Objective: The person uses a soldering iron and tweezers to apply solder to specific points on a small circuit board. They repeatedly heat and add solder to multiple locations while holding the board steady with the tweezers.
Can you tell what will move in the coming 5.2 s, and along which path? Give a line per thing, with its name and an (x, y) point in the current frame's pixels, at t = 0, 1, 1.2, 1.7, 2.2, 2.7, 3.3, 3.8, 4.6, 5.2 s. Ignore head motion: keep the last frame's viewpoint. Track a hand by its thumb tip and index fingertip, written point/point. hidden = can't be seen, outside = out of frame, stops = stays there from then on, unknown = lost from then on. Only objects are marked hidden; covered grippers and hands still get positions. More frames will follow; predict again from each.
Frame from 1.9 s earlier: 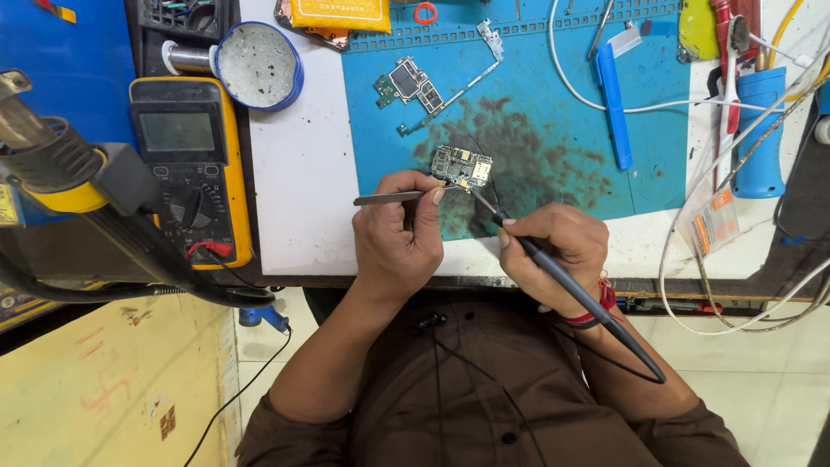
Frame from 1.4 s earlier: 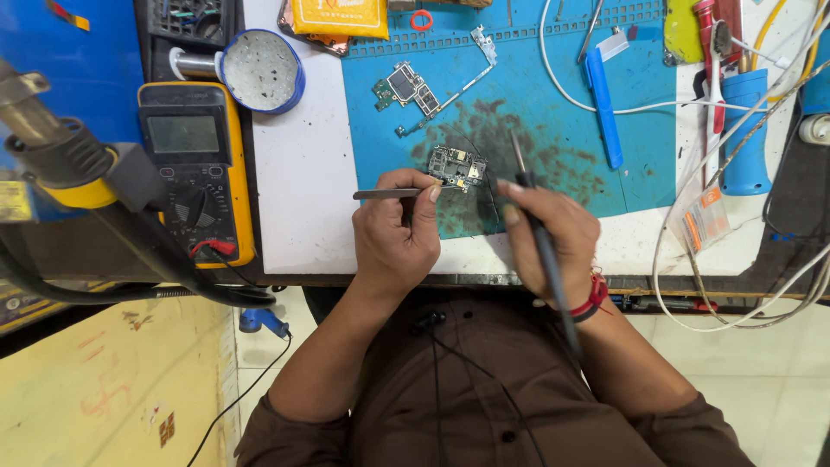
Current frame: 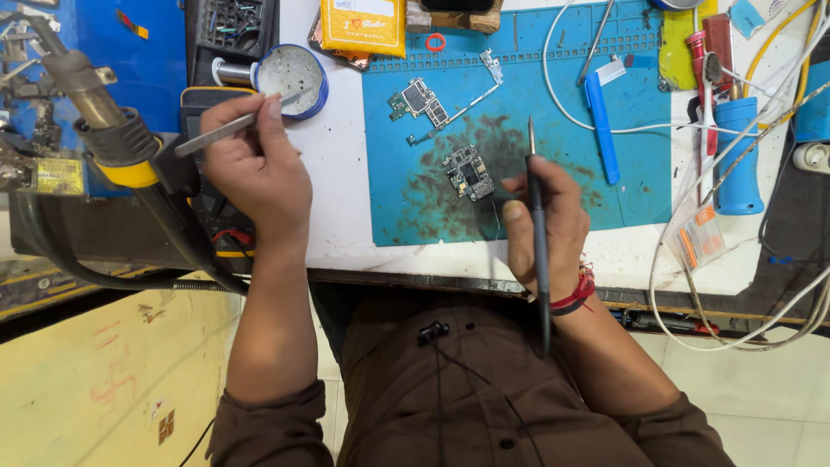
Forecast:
soldering iron with dark grey handle: (538, 233) (542, 270) (542, 270) (543, 279) (538, 279) stops
metal tweezers: (240, 123) (409, 193) (408, 192) stops
left hand: (268, 98)/(260, 99) (441, 191)/(425, 183) (441, 191)/(425, 183) (435, 184)/(421, 178) stops
right hand: (506, 203)/(531, 168) (497, 231)/(505, 224) (496, 233)/(505, 226) (500, 236)/(508, 232) (492, 234)/(501, 229) stops

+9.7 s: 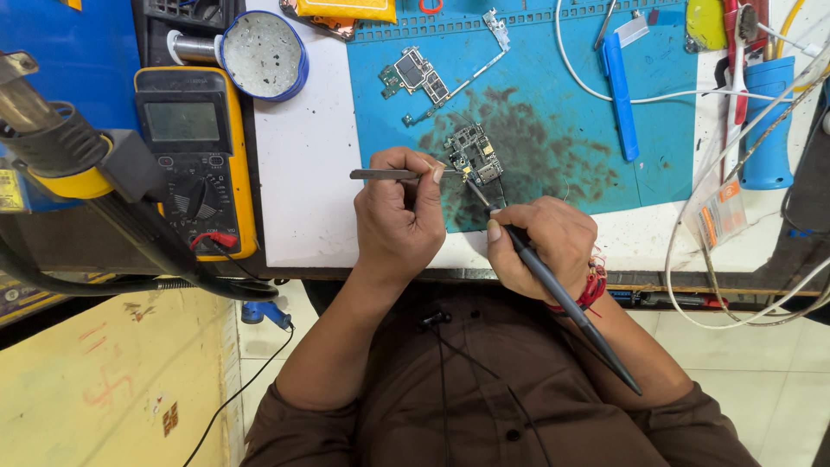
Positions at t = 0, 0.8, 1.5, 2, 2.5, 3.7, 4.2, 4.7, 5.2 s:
soldering iron with dark grey handle: (541, 271) (541, 270) (512, 220) (508, 213) (515, 220) (571, 273) stops
metal tweezers: (401, 174) (401, 172) (401, 171) (400, 175) (404, 172) (417, 182) stops
small rectangular circuit board: (473, 156) (473, 156) (471, 157) (467, 160) (467, 170) (473, 178) stops
left hand: (436, 169)/(419, 163) (435, 167)/(418, 162) (433, 166)/(418, 160) (437, 170)/(419, 164) (438, 165)/(417, 157) (450, 178)/(435, 172) stops
right hand: (496, 221)/(501, 217) (496, 218)/(502, 214) (482, 197)/(504, 151) (487, 184)/(493, 147) (479, 196)/(505, 151) (515, 217)/(524, 221) stops

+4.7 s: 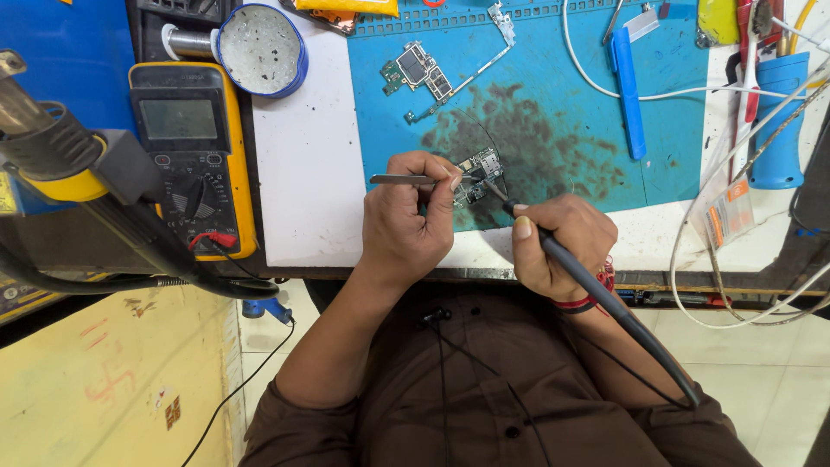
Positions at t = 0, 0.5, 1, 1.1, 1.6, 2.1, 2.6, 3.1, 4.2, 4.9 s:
soldering iron with dark grey handle: (577, 272) (577, 271) (577, 271) (571, 275) (569, 274) (567, 273) (583, 271) (589, 265) (614, 257) (603, 250)
right hand: (518, 214)/(527, 218) (520, 213)/(529, 217) (520, 213)/(527, 217) (519, 214)/(525, 218) (512, 216)/(522, 218) (512, 218)/(521, 218) (527, 212)/(535, 215) (531, 206)/(536, 210) (557, 205)/(560, 208) (542, 198)/(547, 206)

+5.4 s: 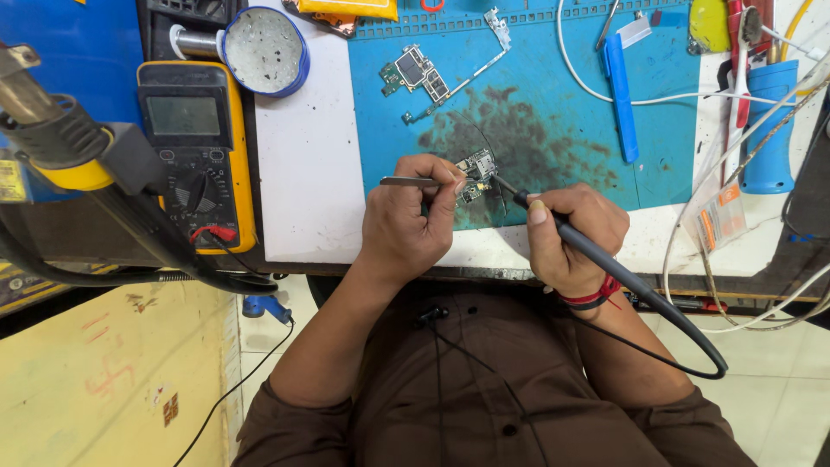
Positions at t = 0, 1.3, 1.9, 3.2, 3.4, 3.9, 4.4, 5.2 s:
soldering iron with dark grey handle: (594, 252) (583, 254) (526, 231) (553, 248) stops
metal tweezers: (427, 182) (424, 180) (424, 200) (401, 176) stops
small rectangular circuit board: (475, 175) (475, 175) (469, 172) (464, 188) stops
left hand: (459, 180)/(442, 176) (457, 175)/(441, 169) (447, 201)/(432, 189) (433, 168)/(420, 164) stops
right hand: (536, 199)/(542, 205) (540, 198)/(539, 202) (506, 189)/(502, 163) (503, 200)/(511, 192) stops

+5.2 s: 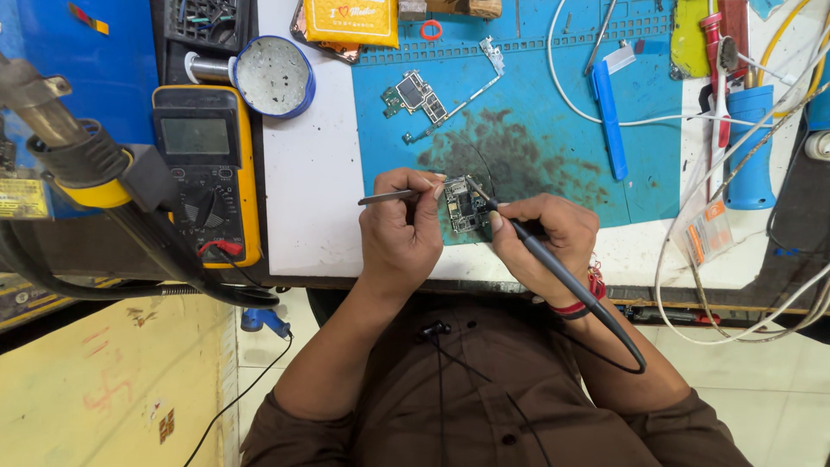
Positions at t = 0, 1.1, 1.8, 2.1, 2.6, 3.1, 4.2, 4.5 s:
soldering iron with dark grey handle: (549, 261) (572, 261) (567, 262) (570, 264) (567, 264) (568, 264) (556, 260) (553, 259)

